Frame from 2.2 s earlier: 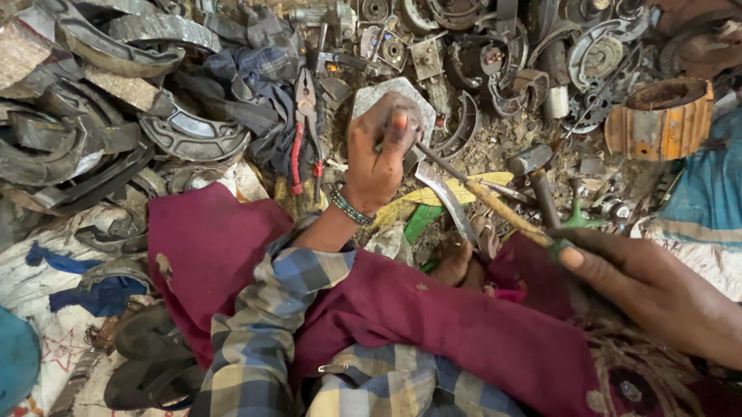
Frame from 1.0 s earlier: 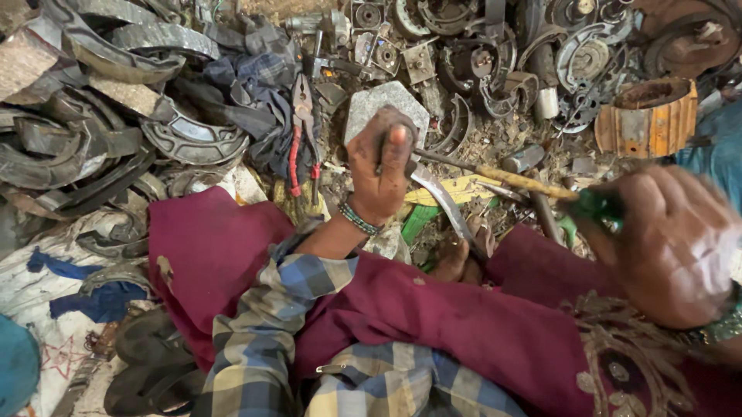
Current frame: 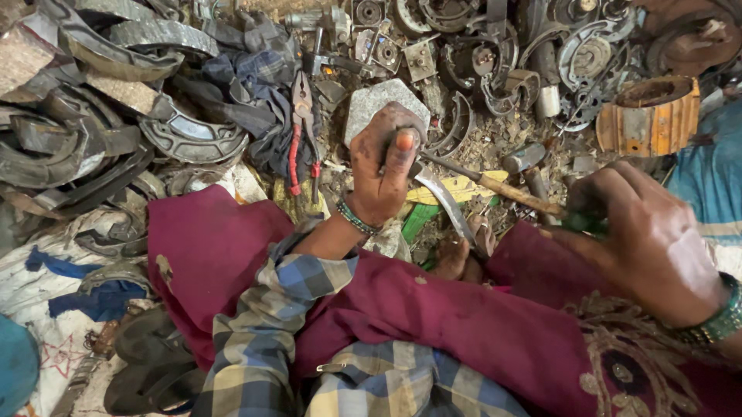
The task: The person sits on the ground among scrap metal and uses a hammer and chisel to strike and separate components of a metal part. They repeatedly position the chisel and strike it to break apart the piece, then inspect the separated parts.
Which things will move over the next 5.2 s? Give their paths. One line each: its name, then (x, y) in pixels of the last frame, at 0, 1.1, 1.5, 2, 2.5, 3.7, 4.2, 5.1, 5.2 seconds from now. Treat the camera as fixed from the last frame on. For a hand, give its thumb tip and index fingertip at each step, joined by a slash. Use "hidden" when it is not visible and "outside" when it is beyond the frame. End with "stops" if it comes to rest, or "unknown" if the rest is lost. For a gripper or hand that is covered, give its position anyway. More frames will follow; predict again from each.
long screwdriver with green handle: (519, 196) (519, 184) (511, 202) (511, 200) (499, 222) (516, 186) (510, 198) (521, 203) (521, 199)
small round grey metal part: (407, 144) (403, 122) (392, 122) (396, 125) (395, 124) (385, 127) (394, 142) (407, 147) (407, 147)
left hand: (405, 132)/(419, 129) (382, 87)/(418, 94) (374, 80)/(412, 97) (383, 93)/(405, 90) (382, 107)/(407, 118) (368, 110)/(393, 108) (387, 141)/(402, 129) (405, 153)/(416, 134) (409, 152)/(419, 134)
right hand: (556, 230)/(584, 206) (557, 249)/(553, 196) (565, 259)/(543, 204) (561, 259)/(543, 204) (549, 271)/(538, 226) (565, 225)/(600, 199) (546, 240)/(570, 209) (565, 236)/(564, 213) (564, 233)/(573, 207)

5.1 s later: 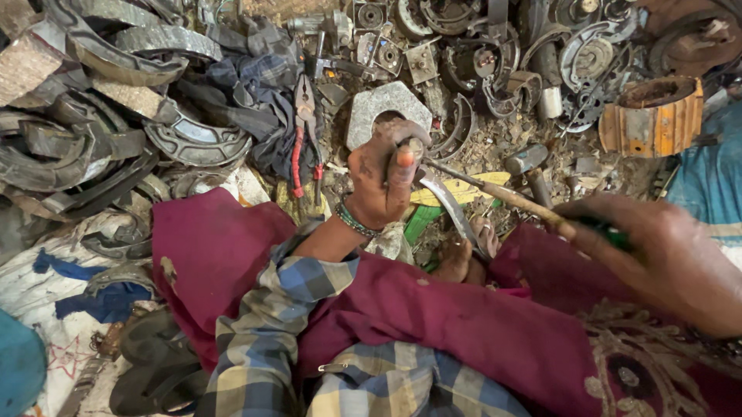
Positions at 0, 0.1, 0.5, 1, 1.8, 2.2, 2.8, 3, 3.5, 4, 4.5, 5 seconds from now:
long screwdriver with green handle: (524, 204) (524, 199) (519, 205) (525, 181) (515, 185) (518, 180) (524, 182) (518, 182) (525, 178) (521, 197) (518, 197) (516, 217)
small round grey metal part: (409, 148) (410, 148) (416, 142) (394, 127) (392, 129) (392, 129) (394, 130) (393, 129) (398, 127) stops
left hand: (408, 154)/(419, 135) (412, 153)/(422, 135) (408, 127)/(428, 126) (387, 109)/(407, 115) (386, 111)/(401, 115) (388, 113)/(401, 117) (391, 114)/(405, 116) (386, 114)/(402, 118) (387, 109)/(406, 114) (380, 105)/(389, 92) (388, 103)/(406, 109) (388, 107)/(417, 118)
right hand: (568, 236)/(567, 214) (567, 234)/(577, 207) (562, 257)/(565, 222) (624, 234)/(590, 194) (586, 222)/(596, 205) (568, 212)/(610, 203) (579, 217)/(614, 199) (569, 220)/(603, 189) (577, 216)/(610, 191) (574, 239)/(584, 201) (562, 237)/(572, 197) (565, 253)/(557, 221)

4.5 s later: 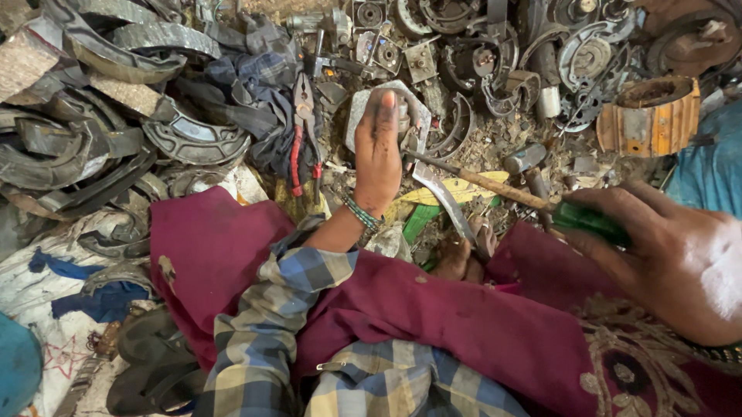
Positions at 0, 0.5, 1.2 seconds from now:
long screwdriver with green handle: (517, 195) (515, 215) (534, 191)
small round grey metal part: (399, 122) (402, 123) (417, 133)
left hand: (387, 100)/(406, 107) (388, 105)/(416, 115) (409, 115)/(425, 126)
right hand: (561, 235)/(571, 195) (563, 251)/(555, 219) (579, 227)/(610, 191)

